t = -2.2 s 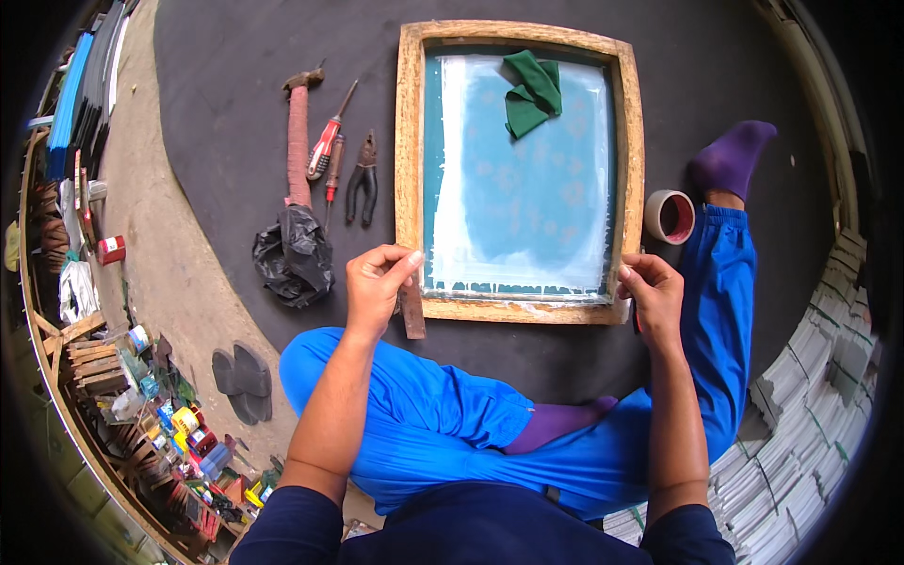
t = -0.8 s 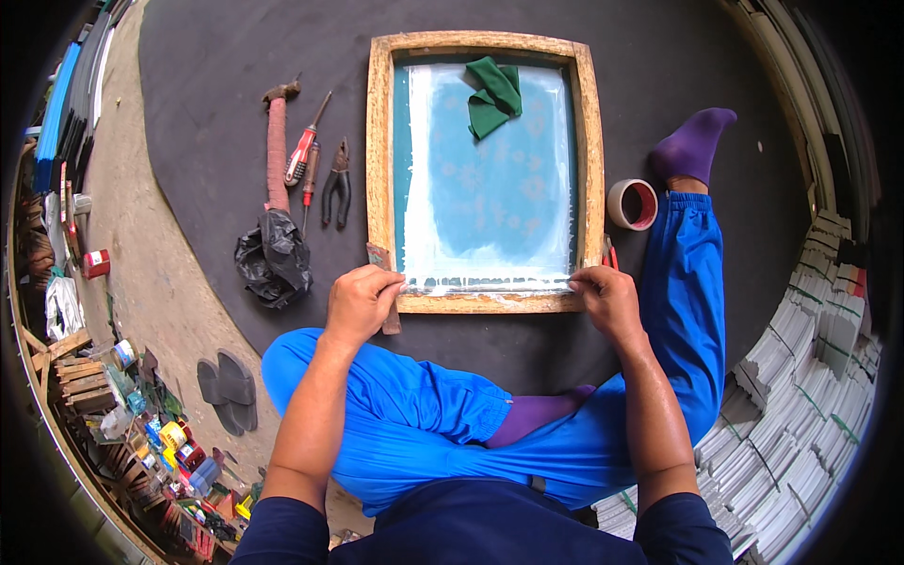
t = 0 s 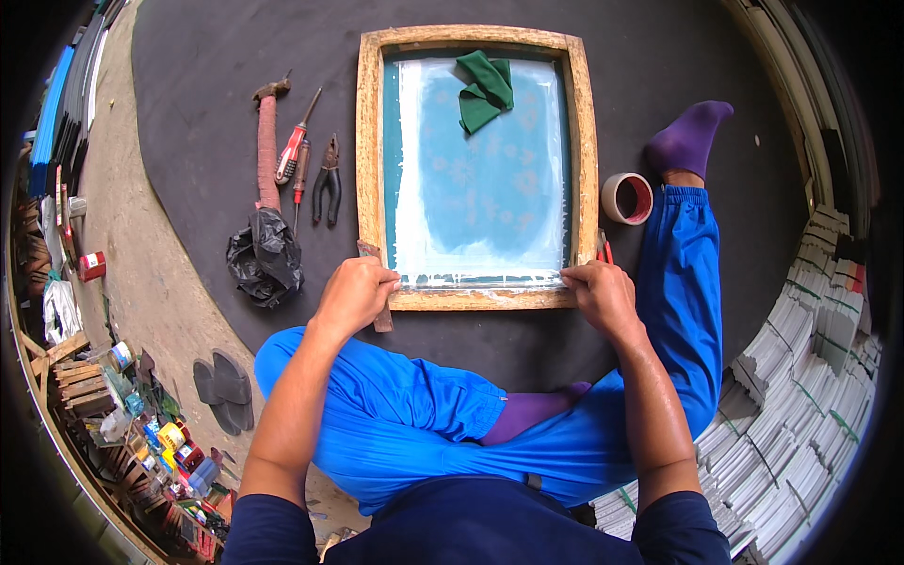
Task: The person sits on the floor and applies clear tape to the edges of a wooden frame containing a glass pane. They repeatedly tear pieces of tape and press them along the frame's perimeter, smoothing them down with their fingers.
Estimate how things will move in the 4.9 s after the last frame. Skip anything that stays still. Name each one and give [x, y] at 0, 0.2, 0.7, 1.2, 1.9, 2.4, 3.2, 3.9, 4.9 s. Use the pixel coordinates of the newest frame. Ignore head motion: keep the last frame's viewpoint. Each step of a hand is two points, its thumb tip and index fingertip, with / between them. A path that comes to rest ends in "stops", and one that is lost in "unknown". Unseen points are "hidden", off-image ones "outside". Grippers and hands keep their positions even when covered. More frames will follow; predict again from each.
left hand: [395, 284]/[396, 276] [394, 287]/[394, 278] [398, 289]/[397, 282] [395, 289]/[395, 282] [397, 290]/[397, 286] [412, 314]/[418, 268] [407, 282]/[411, 272] [401, 285]/[407, 275] [492, 259]/[454, 210]
right hand: [572, 281]/[567, 275] [573, 281]/[567, 277] [572, 281]/[567, 276] [573, 281]/[568, 278] [569, 284]/[569, 283] [554, 315]/[556, 268] [562, 281]/[559, 269] [556, 292]/[555, 272] [501, 249]/[515, 208]

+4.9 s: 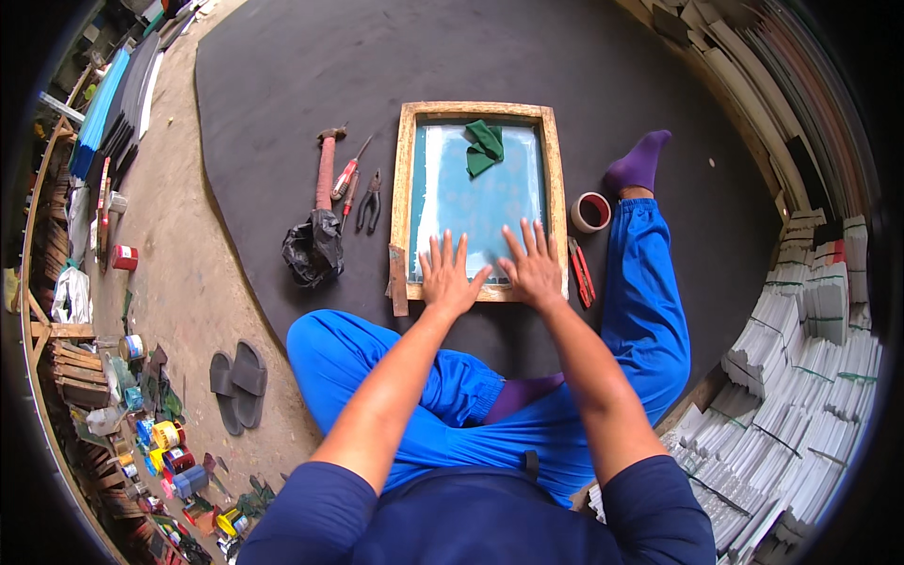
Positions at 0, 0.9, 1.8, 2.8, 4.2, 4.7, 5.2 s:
wooden frame with blue pane: [477, 202] [477, 202] [477, 202] [478, 200] [479, 197] [484, 197] [449, 204]
black-handled pliers: [370, 202] [370, 202] [370, 202] [370, 202] [370, 202] [358, 181] [336, 171]
small brown and red screwdriver: [349, 199] [349, 199] [349, 199] [349, 199] [349, 199] [333, 168] [323, 139]
left hand: [490, 269]/[461, 233] [475, 326]/[464, 267] [435, 306]/[436, 267] [434, 302]/[429, 284] [402, 257]/[386, 239] [370, 215]/[359, 197] [353, 201]/[339, 195]
right hand: [497, 260]/[506, 228] [481, 304]/[486, 264] [513, 304]/[521, 270] [482, 312]/[497, 278] [565, 207]/[578, 193] [552, 244]/[578, 224] [500, 265]/[531, 225]

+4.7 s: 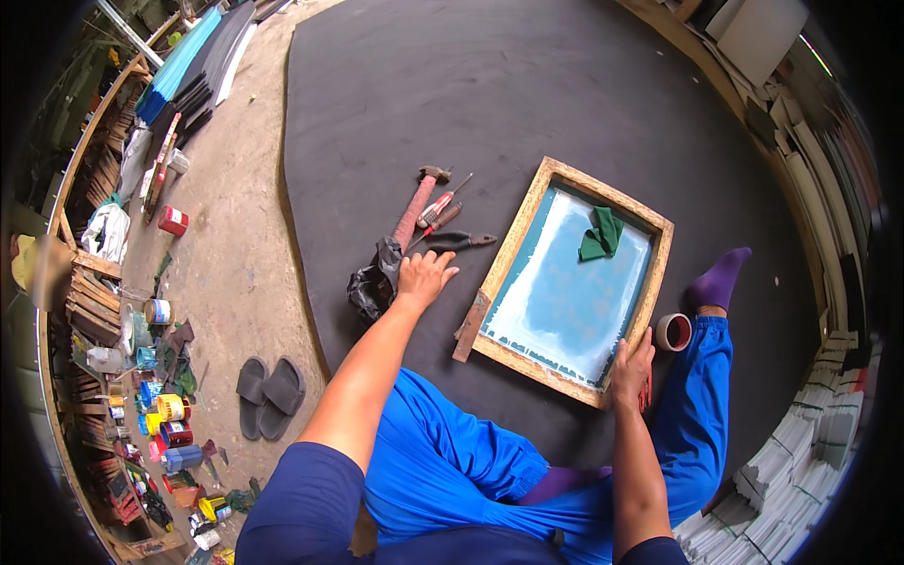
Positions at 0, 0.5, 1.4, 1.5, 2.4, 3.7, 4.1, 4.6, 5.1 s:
wooden frame with blue pane: [571, 280] [540, 284] [542, 282] [546, 282] [548, 282] [548, 287] [536, 284] stops
black-handled pliers: [459, 240] [450, 233] [482, 180] stops
small brown and red screwdriver: [439, 222] [452, 200] stops
left hand: [455, 270]/[447, 248] [441, 251]/[426, 239] [437, 241]/[430, 224] [439, 252]/[433, 237] [460, 289]/[441, 265] [455, 297]/[437, 272] [446, 314]/[427, 284] [447, 322]/[437, 286] [450, 321]/[439, 284]
right hand: [624, 342]/[652, 328] [573, 356]/[614, 326] [586, 359]/[592, 334] [589, 359]/[593, 335] [584, 360]/[589, 333] [549, 373]/[562, 350] [515, 362]/[526, 343] [447, 348]/[453, 333] [447, 350]/[452, 345]

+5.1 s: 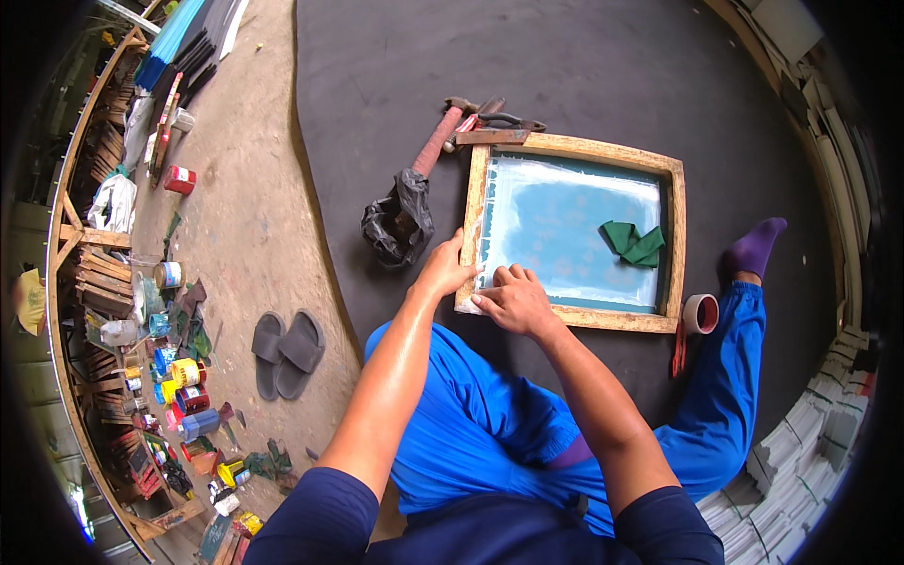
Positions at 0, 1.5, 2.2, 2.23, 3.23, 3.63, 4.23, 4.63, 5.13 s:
wooden frame with blue pane: [572, 234] [582, 231] [593, 241] stops
roll of clear tape with red core: [701, 314] [691, 306] [690, 314] [689, 314] [714, 260] [664, 332] [657, 381] [652, 380] [649, 379]
left hand: [478, 268]/[467, 229] [465, 239]/[446, 208] [535, 305]/[545, 282] [534, 306]/[544, 284] [540, 318]/[548, 295] [622, 264]/[637, 243] [639, 297]/[645, 292] [639, 297]/[641, 291] [631, 287]/[641, 292]
right hand: [477, 299]/[481, 295] [679, 317]/[687, 312] [671, 319]/[682, 319] [669, 321]/[682, 320] [691, 276]/[701, 272] [634, 352]/[650, 329] [629, 378]/[668, 349] [633, 374]/[663, 361] [643, 368]/[671, 340]

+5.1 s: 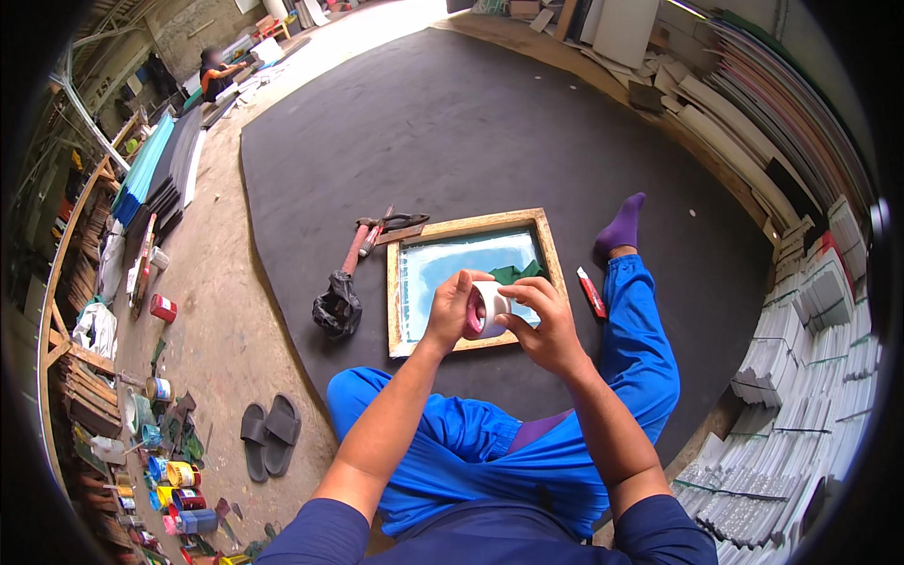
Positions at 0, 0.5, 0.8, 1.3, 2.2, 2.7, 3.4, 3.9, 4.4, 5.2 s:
roll of clear tape with red core: [484, 309] [474, 307] [473, 307] [477, 309] [484, 318] [497, 329] [503, 337] [514, 344] [516, 344] [542, 343]
left hand: [463, 271]/[490, 282] [442, 276]/[472, 274] [442, 279]/[469, 273] [448, 284]/[471, 275] [456, 285]/[483, 287] [479, 290]/[506, 307] [502, 331]/[500, 321] [495, 329]/[493, 329] [459, 335]/[460, 338] [416, 340]/[414, 342]
right hand: [501, 320]/[504, 290] [497, 319]/[501, 301] [499, 315]/[499, 304] [503, 313]/[503, 309] [508, 317]/[515, 314] [515, 331]/[521, 332] [511, 327]/[518, 321] [502, 364]/[521, 330] [529, 354]/[518, 331] [555, 345]/[559, 332]

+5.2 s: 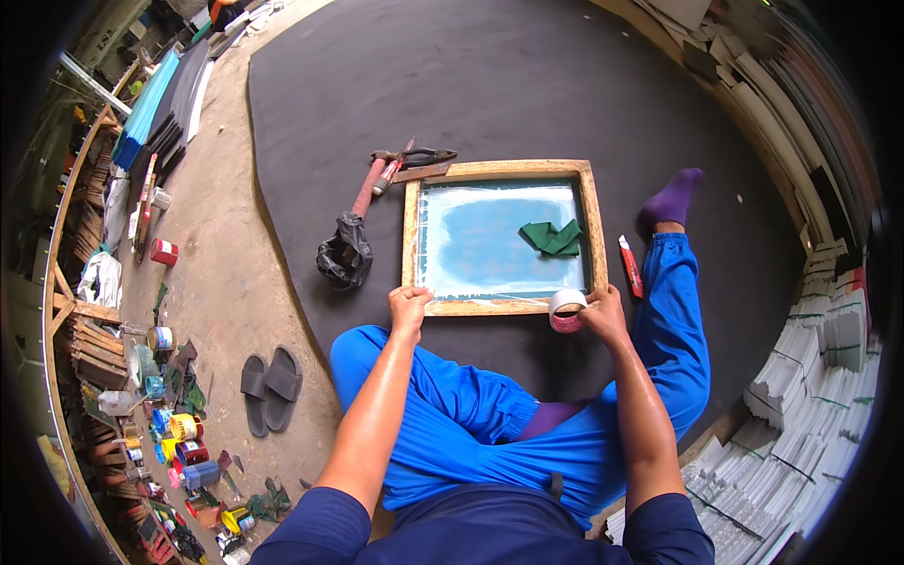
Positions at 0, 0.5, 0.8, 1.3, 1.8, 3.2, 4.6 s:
roll of clear tape with red core: [568, 311] [579, 314] [584, 316] [629, 313] [629, 322] [623, 320] [622, 315]
left hand: [432, 292]/[429, 294] [433, 273]/[431, 274] [424, 269]/[424, 272] [429, 278]/[426, 282] [436, 299]/[432, 302] [425, 297]/[422, 295] [424, 285]/[418, 271]
right hand: [582, 315]/[588, 301] [588, 315]/[594, 303] [593, 322]/[599, 301] [617, 327]/[628, 298] [619, 338]/[630, 310] [612, 335]/[623, 306] [613, 329]/[626, 304]

